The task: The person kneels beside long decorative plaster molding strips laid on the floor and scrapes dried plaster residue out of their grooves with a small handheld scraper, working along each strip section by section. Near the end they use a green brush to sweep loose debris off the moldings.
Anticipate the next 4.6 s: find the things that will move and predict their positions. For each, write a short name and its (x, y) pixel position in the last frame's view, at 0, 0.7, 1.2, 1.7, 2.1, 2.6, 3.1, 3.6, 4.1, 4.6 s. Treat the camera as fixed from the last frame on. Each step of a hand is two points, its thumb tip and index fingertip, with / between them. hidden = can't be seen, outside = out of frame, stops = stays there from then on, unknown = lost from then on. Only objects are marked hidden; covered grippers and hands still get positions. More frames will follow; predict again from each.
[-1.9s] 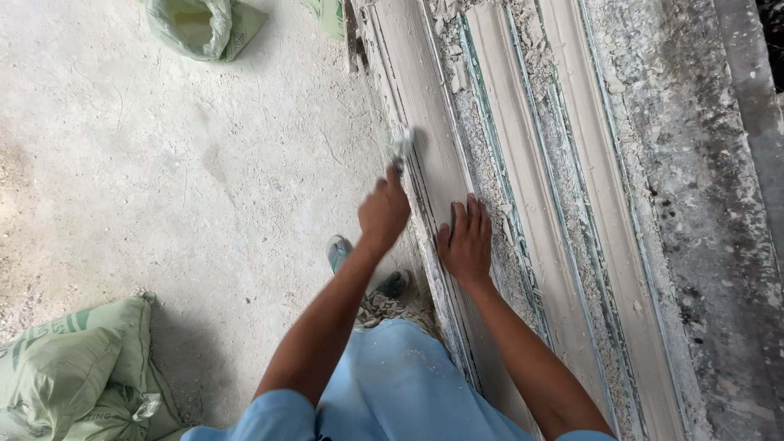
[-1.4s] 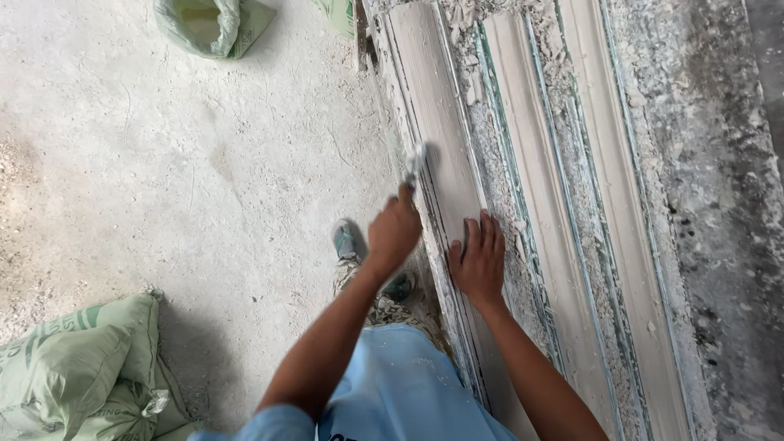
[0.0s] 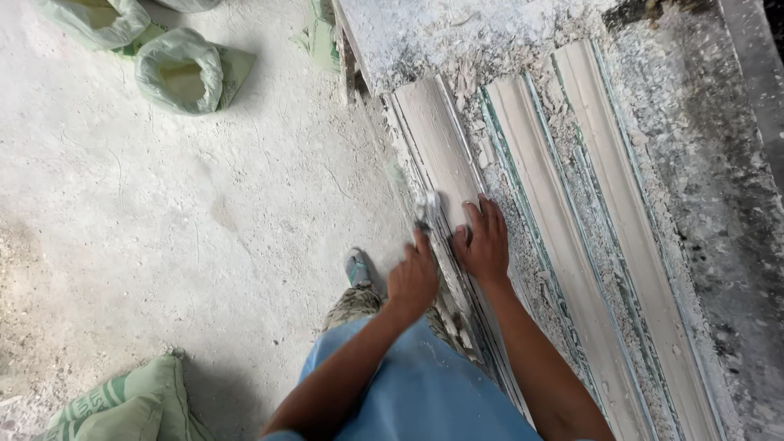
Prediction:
metal scraper with dark purple and yellow handle: (423, 225) (412, 190) (414, 191) (396, 146) (403, 166) (372, 111) (385, 184) (456, 194) (423, 127) (434, 143)
left hand: (417, 239)/(402, 204) (416, 221)/(404, 195) (419, 210)/(405, 187) (404, 188)/(394, 169) (398, 182)/(390, 156) (376, 150)/(362, 117) (393, 186)/(393, 191) (429, 181)/(441, 157) (411, 135)/(412, 136) (421, 138)/(421, 135)
right hand: (462, 228)/(469, 205) (462, 229)/(467, 206) (463, 228)/(469, 203) (462, 228)/(469, 204) (461, 230)/(467, 206) (459, 230)/(466, 206) (454, 227)/(460, 203) (452, 213)/(462, 194) (425, 155)/(435, 134) (432, 158)/(437, 142)

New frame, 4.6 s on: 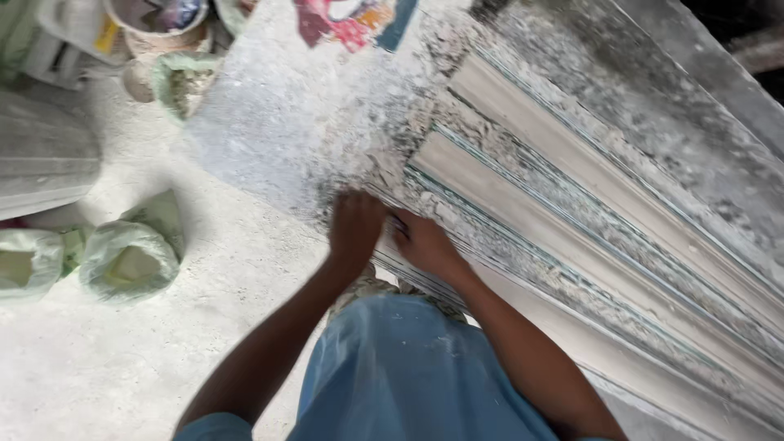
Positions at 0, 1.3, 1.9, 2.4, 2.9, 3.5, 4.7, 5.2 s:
metal scraper with dark purple and yellow handle: (396, 220) (484, 250) (397, 201) (406, 206) (407, 213) (442, 236) (506, 263) (494, 261)
left hand: (380, 217)/(378, 213) (386, 225)/(366, 194) (396, 227)/(395, 218) (400, 212)/(403, 203) (389, 217)/(409, 214) (417, 225)/(446, 235) (499, 268)/(500, 258) (490, 267)/(491, 256)
right hand: (403, 237)/(397, 215) (480, 250)/(475, 256) (423, 258)/(409, 236) (540, 330)/(598, 348) (530, 331)/(575, 349) (530, 324)/(572, 340) (535, 332)/(577, 345) (533, 329)/(578, 343)

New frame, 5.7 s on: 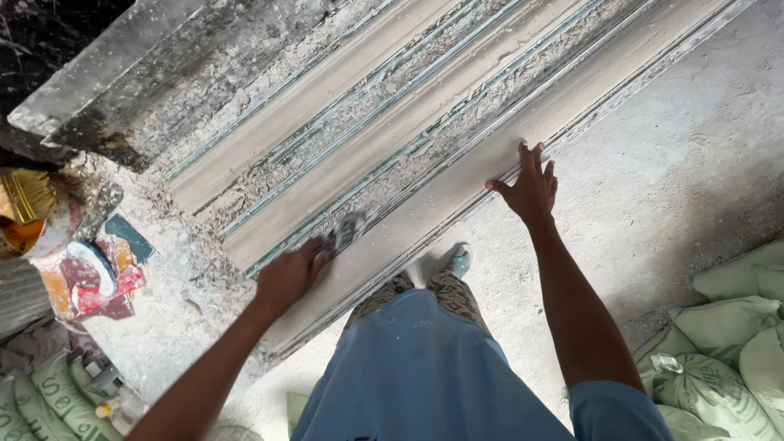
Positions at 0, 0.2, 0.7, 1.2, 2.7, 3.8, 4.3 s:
metal scraper with dark purple and yellow handle: (332, 244) (380, 206) (321, 241) (470, 128) (484, 120) (464, 144) (566, 64)
left hand: (332, 253)/(328, 234) (381, 214)/(376, 204) (318, 252)/(315, 236) (466, 137)/(460, 133) (484, 126)/(473, 123) (460, 152)/(465, 135) (562, 71)/(573, 52)
right hand: (482, 182)/(525, 137) (482, 183)/(525, 137) (479, 185)/(519, 143) (505, 172)/(525, 137) (552, 123)/(594, 84) (578, 111)/(630, 70) (583, 107)/(629, 70)

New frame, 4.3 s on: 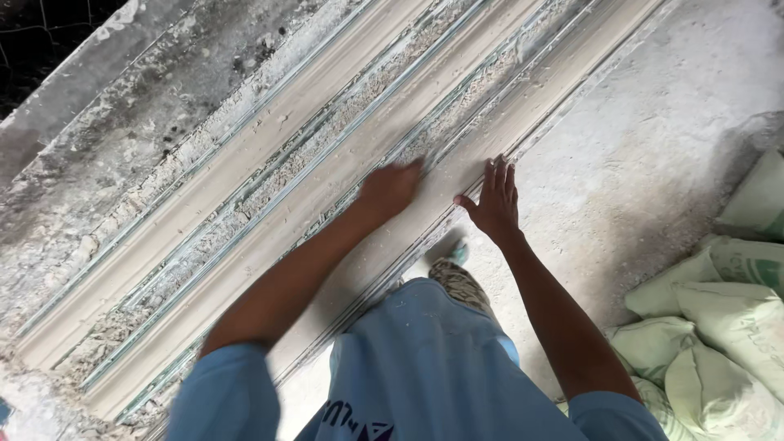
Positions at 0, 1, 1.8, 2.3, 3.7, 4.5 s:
metal scraper with dark purple and yellow handle: (420, 169) (364, 214) (437, 145) (494, 100) (562, 22) (574, 27)
left hand: (415, 178)/(426, 155) (367, 226)/(363, 203) (438, 149)/(434, 134) (479, 110)/(495, 97) (563, 31)/(558, 21) (564, 48)/(580, 27)
right hand: (451, 198)/(492, 156) (518, 120)/(563, 67) (522, 125)/(568, 72) (558, 103)/(582, 69) (627, 21)/outside (632, 20)/outside

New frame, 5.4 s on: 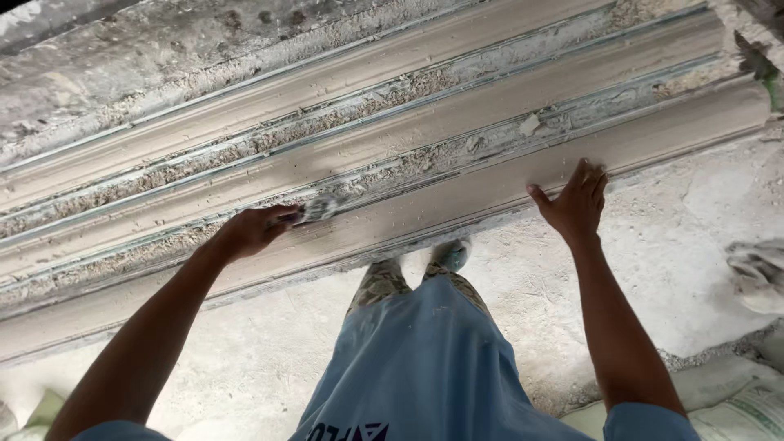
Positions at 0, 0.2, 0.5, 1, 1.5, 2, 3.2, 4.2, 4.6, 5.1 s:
metal scraper with dark purple and yellow handle: (296, 216) (373, 196) (471, 173) (478, 177) (372, 207) (576, 141) (549, 133) (624, 124) (749, 86) (699, 88)
left hand: (295, 223)/(303, 203) (371, 200)/(378, 187) (465, 182)/(483, 161) (468, 188)/(474, 178) (359, 218)/(369, 206) (562, 161)/(562, 154) (560, 138)/(555, 118) (603, 137)/(614, 126) (736, 106)/(724, 101) (701, 89)/(686, 93)
right hand: (529, 187)/(587, 157) (522, 188)/(586, 156) (528, 188)/(590, 157) (525, 190)/(587, 159) (523, 192)/(579, 164) (527, 206)/(557, 178) (657, 142)/(744, 106) (658, 141)/(742, 112) (649, 149)/(735, 112) (649, 145)/(741, 108)

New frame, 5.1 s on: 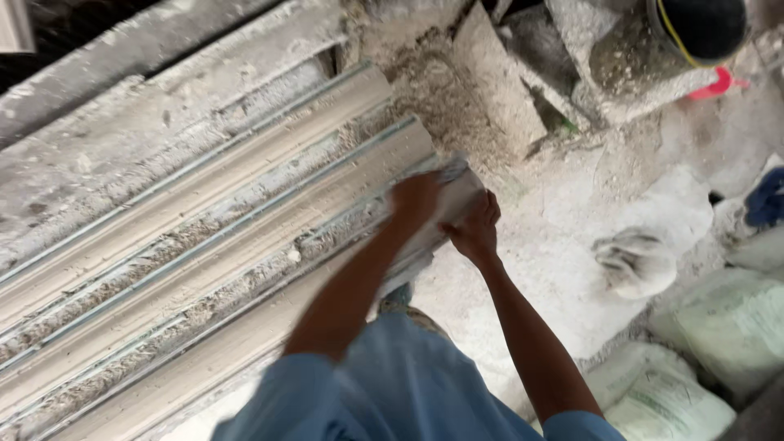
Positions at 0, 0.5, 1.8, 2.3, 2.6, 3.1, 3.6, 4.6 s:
metal scraper with dark purple and yellow handle: (440, 179) (216, 324) outside outside outside outside outside outside
left hand: (439, 181)/(434, 183) (222, 336)/(222, 338) outside outside outside outside outside outside
right hand: (431, 225)/(487, 181) (392, 189)/(403, 155) outside outside outside outside outside outside

